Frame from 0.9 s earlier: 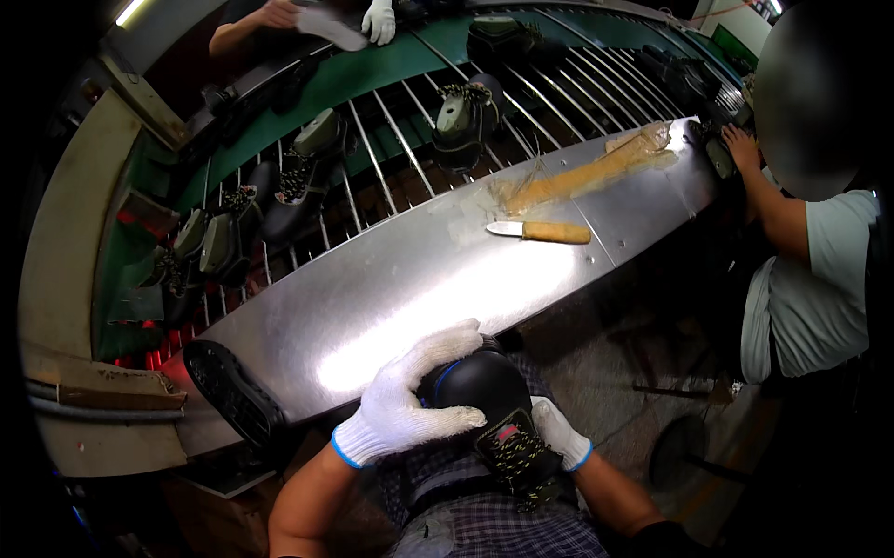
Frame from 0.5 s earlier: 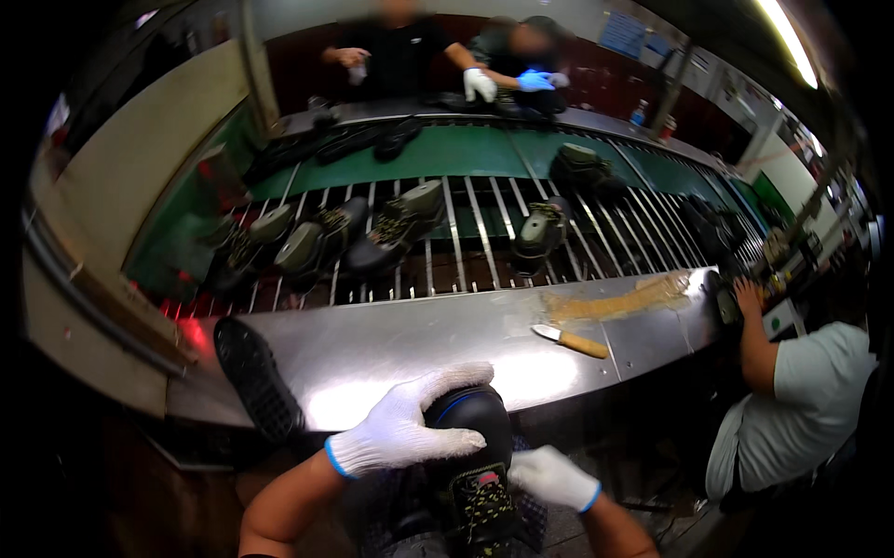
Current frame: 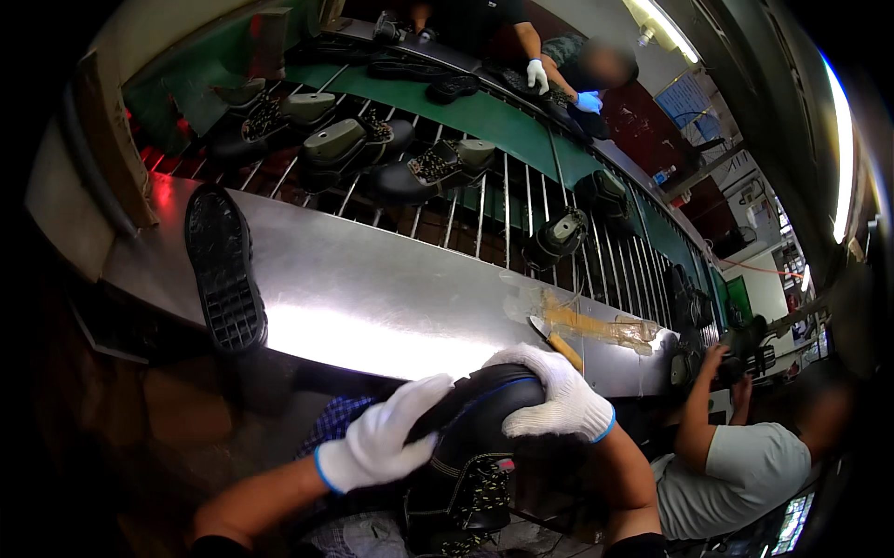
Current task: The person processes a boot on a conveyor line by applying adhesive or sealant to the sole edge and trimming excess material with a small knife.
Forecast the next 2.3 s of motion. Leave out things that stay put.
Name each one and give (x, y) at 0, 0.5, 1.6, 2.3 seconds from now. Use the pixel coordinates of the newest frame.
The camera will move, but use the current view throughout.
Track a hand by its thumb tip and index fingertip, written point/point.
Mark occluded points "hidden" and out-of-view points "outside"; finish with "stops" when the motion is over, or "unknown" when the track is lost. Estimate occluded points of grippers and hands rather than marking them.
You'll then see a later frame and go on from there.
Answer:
black boot with yellow-flecked laces and blue trim: (472, 453) (486, 455) (379, 425) (379, 420)
left hand: (436, 440)/(445, 385) (458, 440)/(488, 385) (381, 383)/(386, 342) (383, 369)/(396, 329)
right hand: (501, 432)/(490, 367) (523, 435)/(515, 372) (423, 419)/(428, 369) (415, 428)/(423, 381)

